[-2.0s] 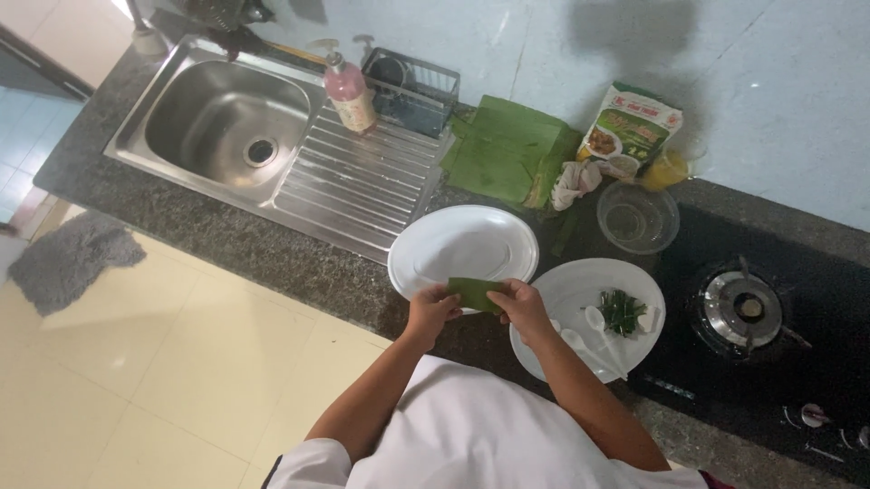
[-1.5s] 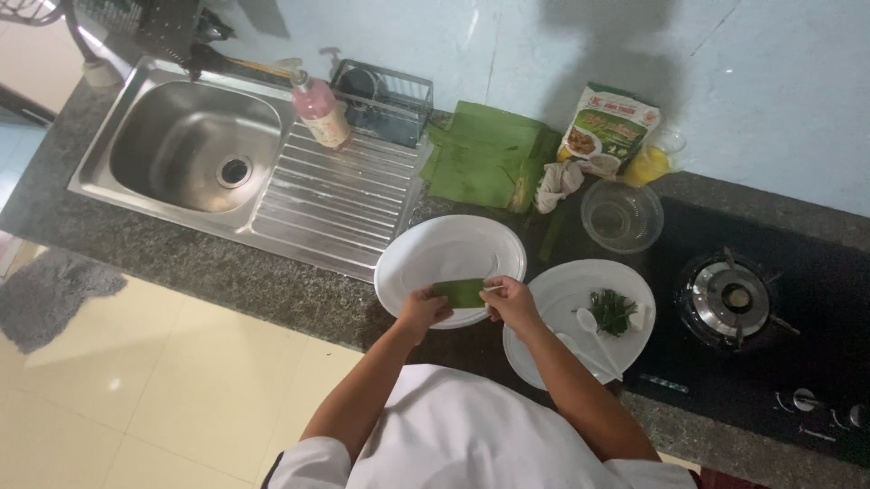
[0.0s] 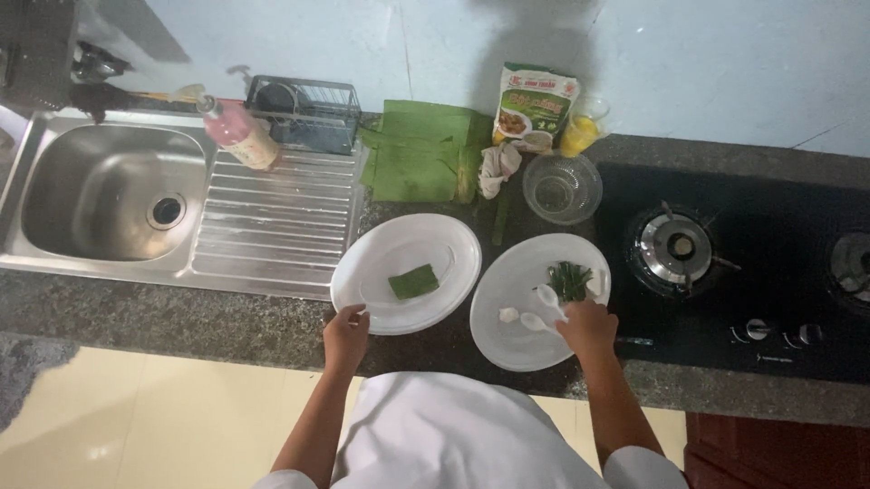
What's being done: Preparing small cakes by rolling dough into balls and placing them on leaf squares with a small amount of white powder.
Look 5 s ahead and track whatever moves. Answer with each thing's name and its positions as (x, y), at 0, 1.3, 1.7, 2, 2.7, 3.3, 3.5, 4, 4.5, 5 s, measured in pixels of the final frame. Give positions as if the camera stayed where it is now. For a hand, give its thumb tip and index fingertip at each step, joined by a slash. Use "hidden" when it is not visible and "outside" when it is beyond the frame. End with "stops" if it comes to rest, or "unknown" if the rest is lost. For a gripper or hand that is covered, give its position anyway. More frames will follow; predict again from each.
white plastic spoon: (556, 304) (558, 198) (559, 200) (481, 236) (428, 286) (430, 279) (414, 302) (432, 277) (535, 273) (560, 333)
left hand: (364, 315)/(361, 307) (408, 338)/(403, 316) (399, 344)/(403, 320) (405, 339)/(411, 320) (416, 352)/(410, 311) (414, 351)/(408, 312) (412, 352)/(407, 312) (412, 352)/(409, 311) (411, 353)/(409, 314) (421, 356)/(412, 311)
right hand: (557, 320)/(568, 317) (566, 206)/(570, 214) (568, 210)/(570, 215) (501, 248)/(503, 247) (446, 293)/(447, 292) (443, 285)/(447, 286) (433, 299)/(438, 299) (440, 276)/(445, 279) (546, 278)/(551, 279) (552, 342)/(563, 338)

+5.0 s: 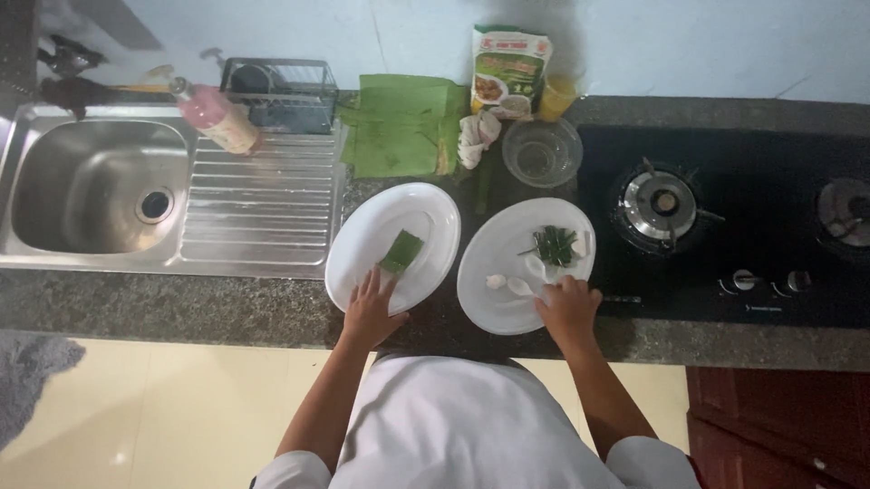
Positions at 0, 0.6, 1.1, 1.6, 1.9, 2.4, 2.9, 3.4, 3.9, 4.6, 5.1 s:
white plastic spoon: (530, 292) (518, 285) (510, 285) (509, 283) (506, 281) (502, 279) (504, 294) (512, 303) (507, 299) (506, 286) (470, 282)
small piece of white dough: (495, 281) (495, 281) (495, 281) (495, 281) (495, 281) (495, 281) (495, 281) (495, 281) (495, 281) (490, 280) (452, 278)
left hand: (407, 317)/(397, 275) (409, 333)/(410, 313) (404, 339)/(405, 323) (404, 342)/(405, 326) (405, 341)/(405, 326) (404, 340)/(405, 326) (402, 340)/(401, 324) (452, 332)/(450, 312) (483, 332)/(477, 300) (488, 320)/(494, 284) (395, 248)/(453, 226)
right hand: (538, 297)/(549, 292) (527, 296)/(523, 287) (521, 294)/(517, 289) (521, 287)/(515, 287) (517, 280)/(513, 282) (509, 278)/(510, 277) (511, 298)/(511, 306) (516, 297)/(527, 316) (510, 295)/(517, 309) (514, 290)/(513, 287) (486, 293)/(475, 283)

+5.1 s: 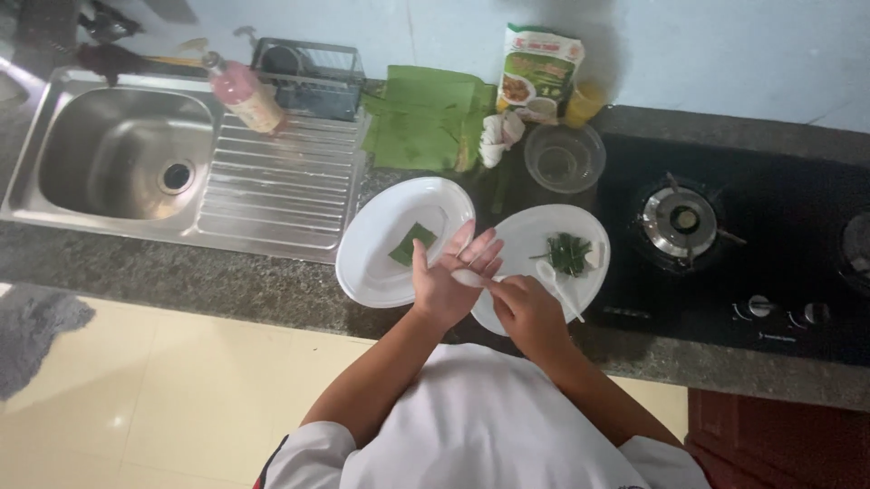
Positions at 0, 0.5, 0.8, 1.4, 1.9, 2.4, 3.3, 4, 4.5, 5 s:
white plastic spoon: (481, 283) (486, 280) (530, 278) (521, 290) (514, 300) stops
small piece of white dough: (464, 277) (442, 286) (433, 288) hidden hidden hidden hidden hidden hidden hidden
left hand: (410, 241)/(469, 225) (415, 244)/(450, 234) (371, 255)/(426, 226) (342, 278)/(399, 242) (322, 295)/(368, 267) (340, 340)/(343, 289) (221, 318)/(236, 300) (245, 318)/(273, 300) (276, 318)/(297, 322) (313, 305)/(226, 322)
right hand: (497, 294)/(486, 284) (500, 292)/(497, 284) (544, 285)/(549, 295) (406, 362)/(387, 297) (377, 320)/(343, 277) (386, 307)/(346, 261) (248, 385)/(206, 341) (243, 408)/(250, 350) (295, 347)/(264, 297) (262, 346)/(216, 303)

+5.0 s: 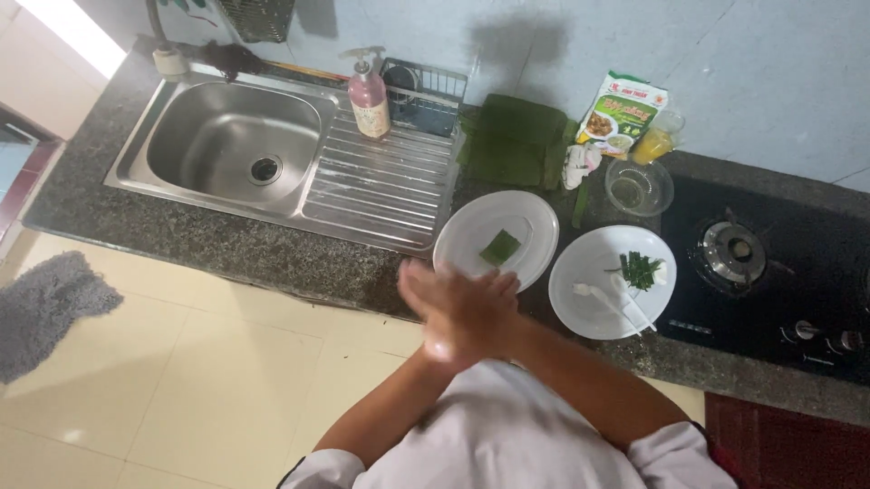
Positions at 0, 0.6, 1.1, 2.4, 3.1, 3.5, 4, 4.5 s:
small green banana leaf square: (500, 247) hidden hidden (514, 245) (515, 238) (502, 258) (452, 292) (437, 303)
small piece of white dough: hidden (450, 290) hidden (598, 273) (580, 251) (533, 254) (452, 290) (442, 304)
left hand: (494, 269)/(426, 273) (411, 260)/(464, 238) (452, 250)/(501, 229) (511, 259)/(493, 239) (519, 244)/(517, 238) (501, 269)/(497, 246) (441, 294)/(447, 285) (440, 301)/(442, 286)
right hand: (439, 302)/(420, 256) (472, 291)/(454, 255) (486, 288)/(484, 270) (597, 275)/(594, 272) (582, 254)/(574, 245) (531, 258)/(529, 243) (459, 290)/(451, 287) (459, 306)/(442, 301)

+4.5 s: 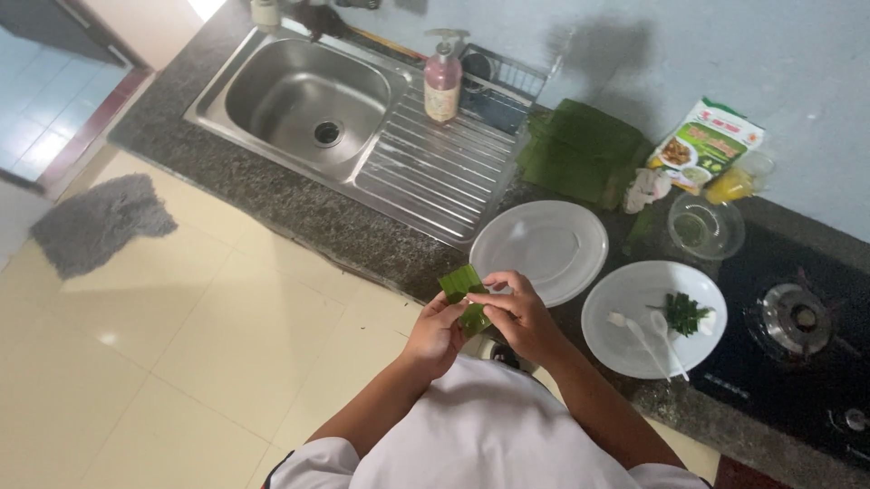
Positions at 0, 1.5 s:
small green banana leaf square: (465, 297) (542, 298)
small piece of white dough: (469, 300) (543, 299)
left hand: (468, 296)/(473, 282) (531, 287)/(527, 285)
right hand: (487, 306)/(471, 297) (663, 313)/(658, 298)

